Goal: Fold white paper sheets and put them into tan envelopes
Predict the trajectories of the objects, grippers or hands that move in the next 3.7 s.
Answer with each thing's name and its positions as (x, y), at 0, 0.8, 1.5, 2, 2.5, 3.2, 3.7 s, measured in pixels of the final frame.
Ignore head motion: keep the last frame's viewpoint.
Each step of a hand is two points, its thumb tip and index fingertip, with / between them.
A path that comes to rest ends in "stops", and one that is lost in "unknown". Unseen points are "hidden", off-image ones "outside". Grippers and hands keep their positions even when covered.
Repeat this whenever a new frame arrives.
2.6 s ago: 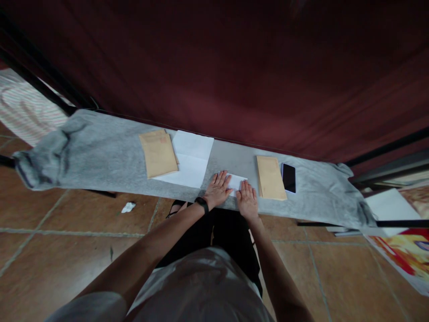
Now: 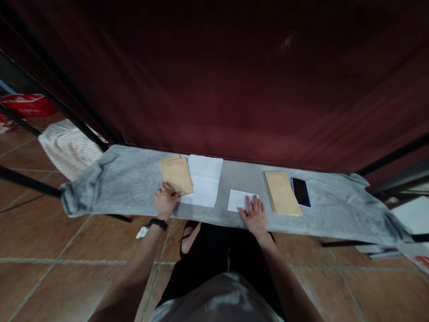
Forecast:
tan envelope: (177, 177) (207, 191) (214, 192) (220, 196) (223, 200) (226, 208) (231, 208)
left hand: (179, 193)/(165, 185) (209, 209)/(205, 205) (222, 206)/(218, 200) (227, 212)/(224, 209) (233, 230)/(231, 225) (227, 224)/(239, 199) (229, 227)/(240, 201)
right hand: (241, 210)/(248, 197) (241, 210)/(248, 198) (244, 207)/(247, 199) (234, 213)/(231, 207) (241, 209)/(238, 206) (248, 214)/(246, 211) (251, 216)/(249, 207)

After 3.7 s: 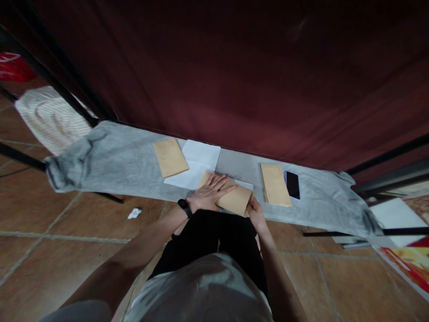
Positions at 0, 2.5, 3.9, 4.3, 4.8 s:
tan envelope: (225, 194) (225, 201) (207, 181) stops
left hand: (221, 211)/(235, 188) (219, 211)/(238, 194) (204, 195)/(213, 170) stops

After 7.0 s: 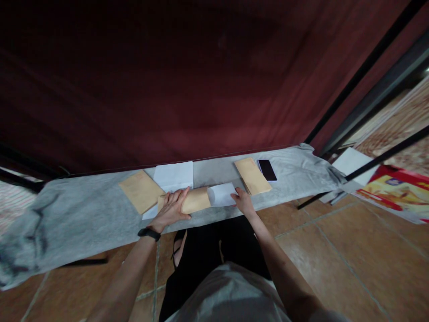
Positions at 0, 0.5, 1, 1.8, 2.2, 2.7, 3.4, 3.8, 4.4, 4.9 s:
tan envelope: (185, 202) (192, 202) (196, 201) (197, 202) (197, 202) (204, 195) (217, 184) (216, 184) (216, 185) (218, 182)
left hand: (189, 216)/(188, 188) (196, 217)/(196, 189) (199, 217)/(199, 189) (199, 218)/(201, 190) (199, 219)/(202, 190) (201, 215)/(206, 193) (208, 211)/(218, 197) (215, 200)/(213, 196) (218, 201)/(216, 202) (216, 197)/(214, 198)
right hand: (232, 195)/(231, 195) (219, 198)/(219, 201) (216, 199)/(214, 203) (217, 203)/(216, 205) (216, 201)/(218, 196) (221, 199)/(221, 200) (227, 196)/(228, 194) (225, 197)/(227, 197) unknown

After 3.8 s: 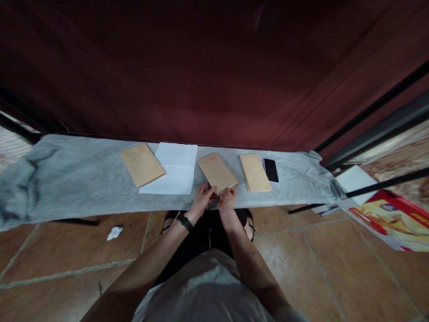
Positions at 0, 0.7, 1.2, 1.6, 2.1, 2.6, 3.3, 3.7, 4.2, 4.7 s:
left hand: (214, 189)/(212, 184) (217, 190)/(215, 191) (216, 186)/(213, 186) (209, 185)/(209, 183) (224, 162)/(227, 155) (225, 174)/(229, 167) (214, 193)/(219, 185) (209, 192)/(216, 186) (208, 191)/(215, 187) (221, 182)/(225, 176)

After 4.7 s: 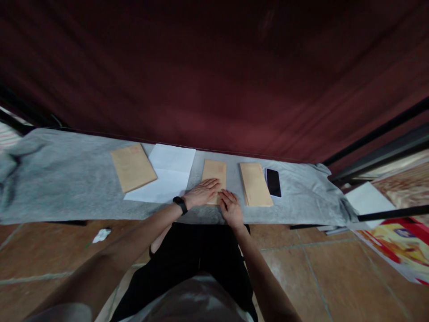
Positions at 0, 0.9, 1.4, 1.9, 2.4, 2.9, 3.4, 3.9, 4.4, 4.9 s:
left hand: (216, 193)/(221, 186) (218, 205)/(224, 193) (216, 221)/(223, 205) (215, 221)/(223, 205) (212, 225)/(220, 209) (213, 225)/(223, 208) (212, 221)/(221, 208) (210, 191)/(214, 182) (209, 199)/(213, 189) (206, 205)/(211, 200)
right hand: (221, 201)/(218, 194) (227, 195)/(222, 191) (213, 184)/(211, 176) (213, 187)/(211, 177) (214, 203)/(211, 193) (218, 184)/(219, 173) (219, 200)/(218, 188) (218, 214)/(217, 199) (220, 209)/(216, 199) (220, 205)/(216, 200)

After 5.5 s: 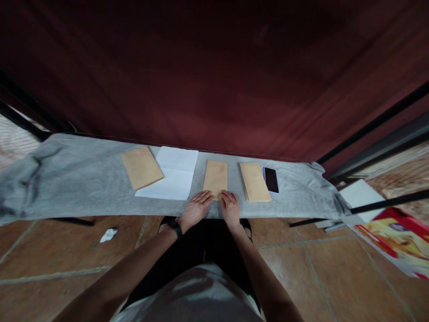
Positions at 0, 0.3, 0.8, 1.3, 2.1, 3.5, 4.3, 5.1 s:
right hand: (221, 200)/(218, 195) (212, 210)/(212, 199) (223, 209)/(222, 200) (222, 209)/(222, 199) (220, 205)/(221, 201) (219, 210)/(220, 198) (220, 208)/(219, 197) (223, 210)/(220, 200)

